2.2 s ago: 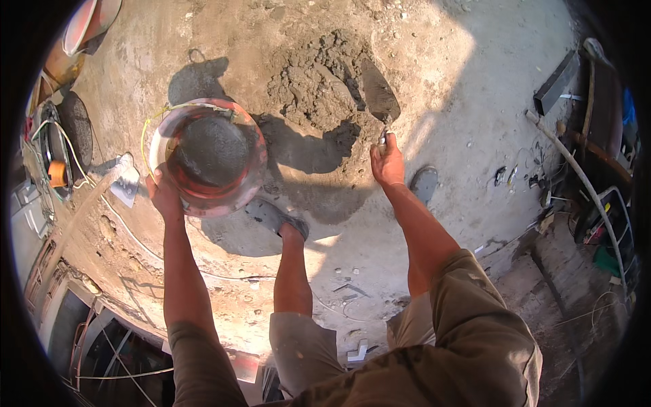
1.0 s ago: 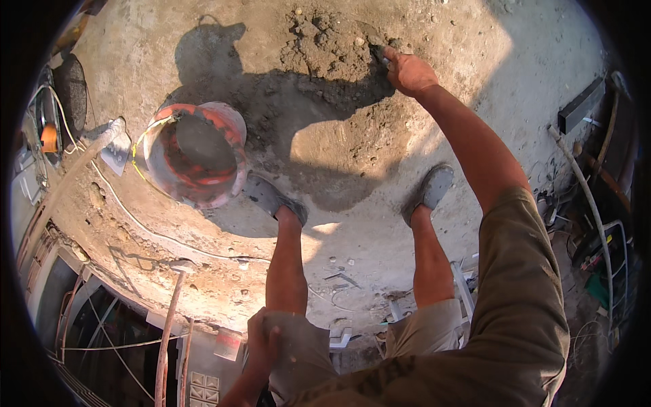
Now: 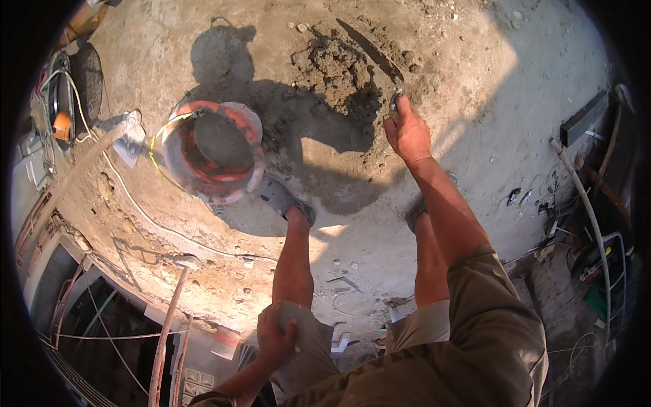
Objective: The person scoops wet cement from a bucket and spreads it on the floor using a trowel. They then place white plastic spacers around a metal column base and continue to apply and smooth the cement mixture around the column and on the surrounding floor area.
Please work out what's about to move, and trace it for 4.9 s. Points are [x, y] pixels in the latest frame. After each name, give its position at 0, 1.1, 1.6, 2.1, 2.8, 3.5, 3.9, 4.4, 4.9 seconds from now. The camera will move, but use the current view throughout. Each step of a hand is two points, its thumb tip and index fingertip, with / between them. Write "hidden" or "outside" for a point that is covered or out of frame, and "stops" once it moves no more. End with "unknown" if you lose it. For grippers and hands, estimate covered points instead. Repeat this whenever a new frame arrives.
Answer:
steel trowel with wooden handle: [380, 61] [384, 78] [373, 108] [379, 109] [371, 99] [376, 113] [397, 86] [372, 164] [366, 123]
right hand: [387, 119]/[394, 101] [385, 124]/[391, 108] [375, 140]/[385, 124] [369, 122]/[377, 116] [371, 134]/[378, 127] [374, 134]/[383, 125] [377, 135]/[389, 128] [374, 178]/[381, 172] [358, 149]/[365, 140]

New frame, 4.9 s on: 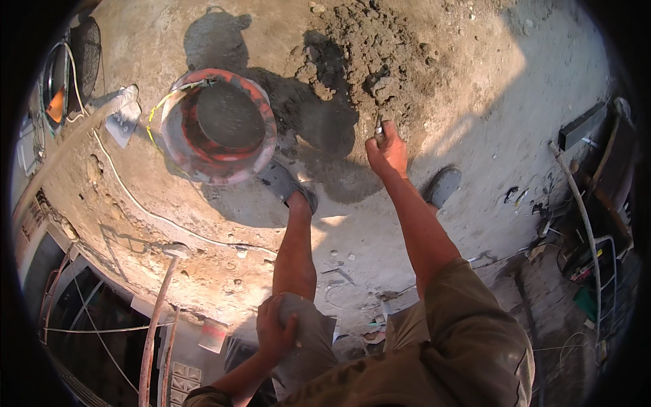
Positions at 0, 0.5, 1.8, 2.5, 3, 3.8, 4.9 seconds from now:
steel trowel with wooden handle: [380, 110] [402, 83] [422, 165] [382, 83] [406, 121] [504, 280] [504, 271]
left hand: [293, 316]/[282, 296] [293, 314]/[283, 296] [290, 295]/[272, 277] [275, 311]/[265, 290] [254, 274]/[242, 247] [481, 255]/[501, 227] [532, 287]/[538, 274]
right hand: [371, 136]/[378, 127] [391, 122]/[400, 115] [424, 203]/[431, 188] [385, 107]/[392, 102] [404, 158]/[413, 149] [483, 299]/[482, 292] [504, 270]/[502, 270]

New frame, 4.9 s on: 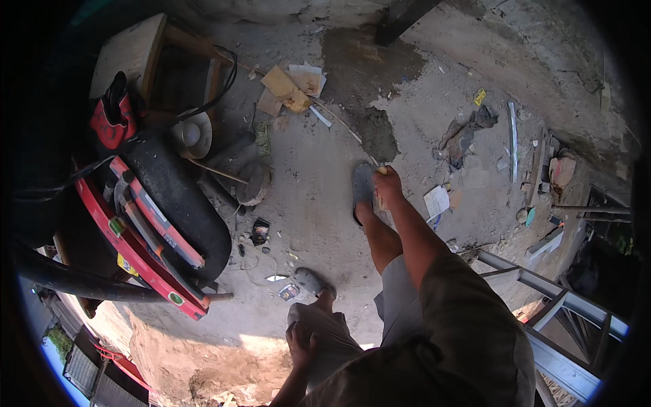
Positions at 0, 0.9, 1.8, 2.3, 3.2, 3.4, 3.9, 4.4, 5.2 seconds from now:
steel trowel with wooden handle: [378, 144] [396, 105] [369, 335] [316, 366] [289, 357] [294, 358] [304, 368] [281, 347] [303, 367]
left hand: [318, 335]/[300, 321] [315, 334]/[301, 317] [263, 324]/[265, 305] [323, 376]/[335, 367] [314, 380]/[324, 373] stops
right hand: [373, 175]/[376, 176] [394, 130]/[402, 127] [344, 348]/[345, 345] [304, 369]/[301, 366] [288, 354]/[285, 353] [289, 356]/[288, 357] [297, 366]/[295, 360] [281, 347]/[276, 343] [300, 363]/[297, 358]

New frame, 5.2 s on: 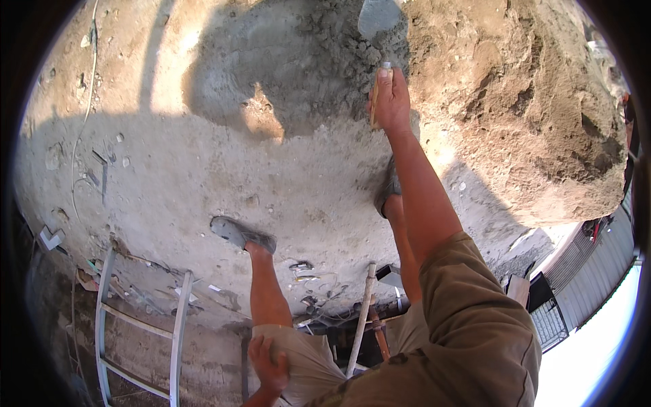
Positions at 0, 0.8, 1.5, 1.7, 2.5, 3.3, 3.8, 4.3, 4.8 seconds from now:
steel trowel with wooden handle: [381, 28] [361, 42] [389, 74] [325, 97] [202, 341] [227, 329] [233, 328] stops
left hand: [284, 354]/[270, 340] [283, 356]/[269, 342] [299, 336]/[281, 326] [326, 328]/[305, 321] [288, 358]/[289, 351] [239, 347]/[241, 337] [236, 354]/[236, 345] stops
right hand: [372, 74]/[374, 82] [358, 65]/[365, 69] [408, 124]/[415, 118] [376, 159]/[387, 138] [208, 347]/[204, 340] [231, 330]/[226, 326] [236, 325]/[232, 323] stops

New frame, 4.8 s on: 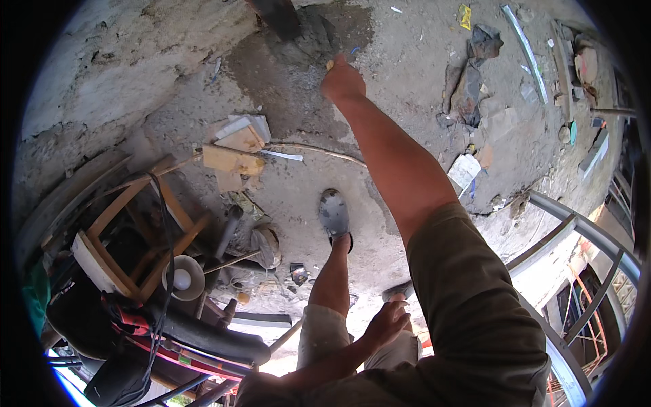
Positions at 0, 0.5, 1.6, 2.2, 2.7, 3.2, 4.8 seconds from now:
steel trowel with wooden handle: [323, 43] [345, 26] [410, 352] [405, 349] [383, 325] [387, 327] [461, 345]
left hand: [408, 316]/[403, 303] [395, 310]/[390, 298] [367, 354]/[371, 341] [412, 357]/[419, 347] [397, 368]/[405, 359] [388, 368]/[396, 360] [404, 369]/[411, 359]
right hand: [330, 78]/[336, 66] [352, 72]/[355, 62] [390, 365]/[392, 363] [396, 357]/[392, 356] [374, 332]/[370, 332] [380, 332]/[375, 332] [445, 358]/[448, 359]

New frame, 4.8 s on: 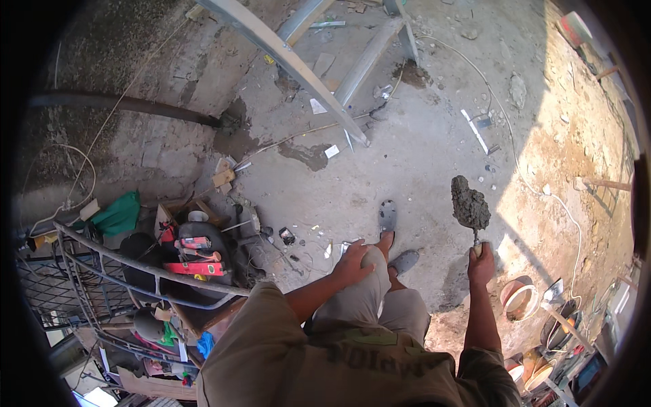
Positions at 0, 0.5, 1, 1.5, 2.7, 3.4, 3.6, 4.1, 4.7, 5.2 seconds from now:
steel trowel with wooden handle: [472, 214] [328, 172] [243, 167] [227, 136] [242, 127] [230, 135] [243, 142] [277, 134] [366, 201] [435, 291]
left hand: [371, 266]/[368, 245] [304, 245]/[297, 232] [267, 237]/[262, 235] [266, 208]/[265, 213] [267, 202]/[265, 206] [268, 205]/[266, 209] [268, 207]/[265, 210] [265, 233]/[262, 233] [278, 250]/[275, 239] [335, 275]/[339, 257]
right hand: [471, 250]/[479, 249] [348, 192]/[351, 183] [253, 172]/[256, 166] [236, 136]/[240, 133] [249, 125]/[251, 120] [239, 142]/[242, 136] [251, 145]/[255, 139] [287, 145]/[292, 138] [362, 233]/[374, 232] [413, 309]/[417, 310]

